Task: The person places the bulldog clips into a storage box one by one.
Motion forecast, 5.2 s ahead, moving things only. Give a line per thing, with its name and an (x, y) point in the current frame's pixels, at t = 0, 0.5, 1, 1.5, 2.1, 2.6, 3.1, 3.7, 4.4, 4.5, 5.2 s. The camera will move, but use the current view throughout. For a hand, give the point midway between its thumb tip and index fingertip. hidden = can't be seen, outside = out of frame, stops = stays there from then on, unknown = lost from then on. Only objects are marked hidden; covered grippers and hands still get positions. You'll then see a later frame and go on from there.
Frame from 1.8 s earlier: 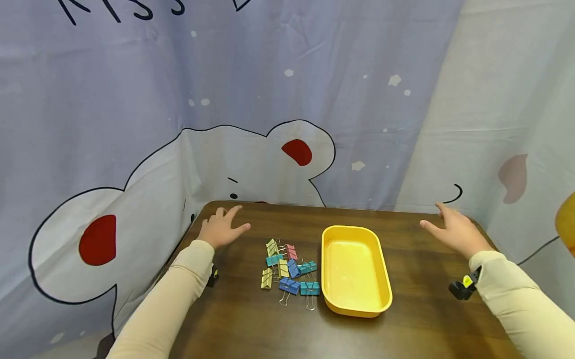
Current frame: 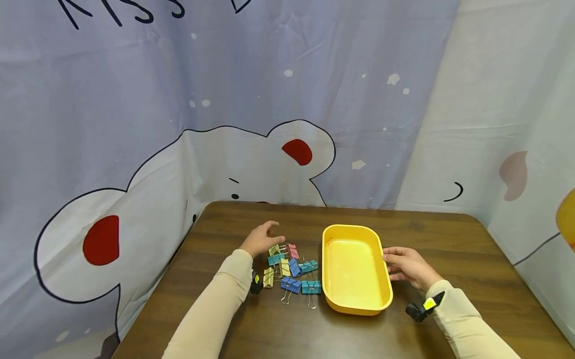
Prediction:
yellow binder clip: (274, 249) hidden hidden hidden (282, 246) (283, 239) (291, 234) (310, 232) (335, 237) (338, 238) (338, 257)
left hand: (281, 230) (283, 238) (283, 238) (282, 242) (282, 237) (282, 229) (289, 223) (309, 221) (334, 227) (336, 228) (342, 229)

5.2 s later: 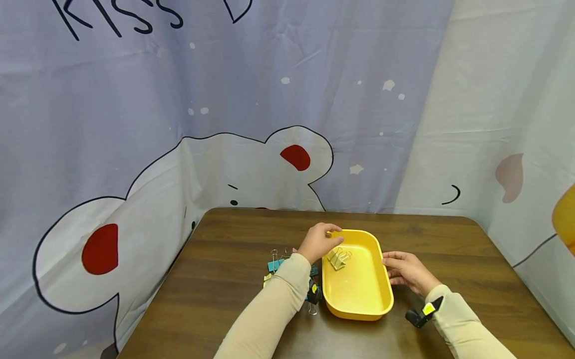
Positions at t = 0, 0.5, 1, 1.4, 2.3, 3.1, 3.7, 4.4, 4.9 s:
teal binder clip: (275, 265) (275, 265) (275, 265) (275, 265) (275, 265) (275, 263) (275, 255) (290, 246) (310, 244)
left hand: (341, 233) (335, 230) (304, 228) (280, 233) (275, 244) (275, 247) (274, 238) (289, 227) (309, 224)

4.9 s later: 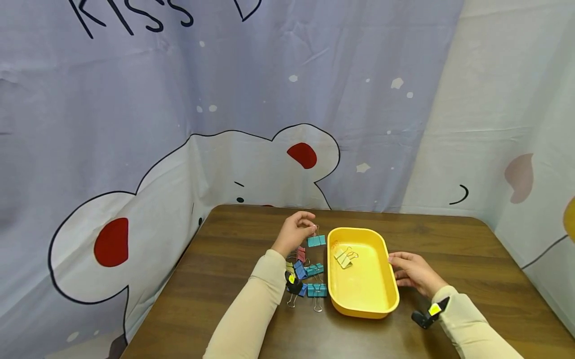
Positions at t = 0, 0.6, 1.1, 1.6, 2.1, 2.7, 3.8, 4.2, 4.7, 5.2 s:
teal binder clip: (316, 241) (339, 248) (345, 251) (348, 249) (357, 297) stops
left hand: (315, 222) (337, 228) (343, 230) (345, 228) (345, 224) (305, 220) (289, 238) (292, 242) (292, 241) (293, 234)

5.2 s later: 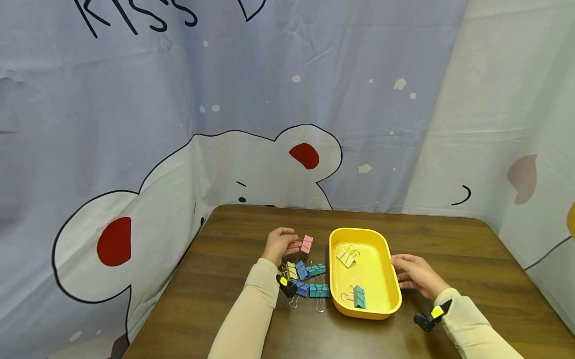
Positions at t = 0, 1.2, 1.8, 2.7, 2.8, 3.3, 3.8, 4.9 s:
pink binder clip: (307, 244) (343, 244) (356, 252) (355, 278) stops
left hand: (295, 234) (330, 231) (344, 236) (348, 240) (345, 238) (316, 230) (295, 233) (286, 254)

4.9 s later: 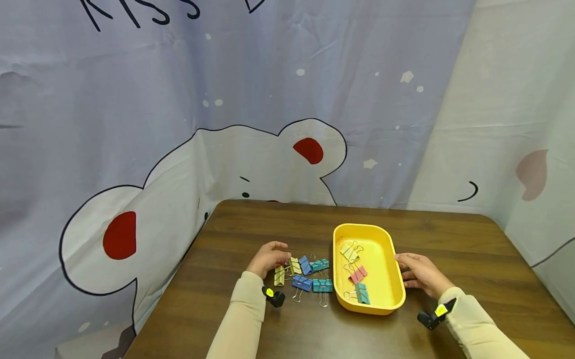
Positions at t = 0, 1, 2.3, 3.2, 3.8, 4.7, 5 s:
yellow binder clip: (295, 265) (295, 265) (300, 244) (334, 239) (363, 254) (376, 272) (377, 289)
left hand: (289, 249) (290, 254) (291, 236) (323, 231) (353, 241) (374, 252) (370, 249)

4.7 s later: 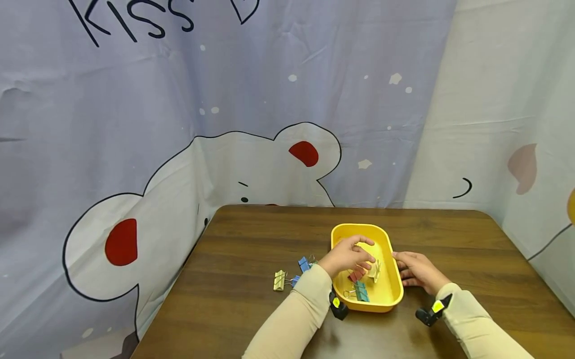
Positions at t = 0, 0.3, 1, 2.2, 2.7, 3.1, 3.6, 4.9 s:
yellow binder clip: (374, 270) (375, 288) stops
yellow binder clip: (279, 280) (279, 280) (279, 280) (279, 280) (278, 278) (277, 278) (276, 277) (336, 247)
left hand: (371, 250) (366, 247) (291, 240) (281, 269) (280, 271) (280, 271) (275, 267) (333, 238)

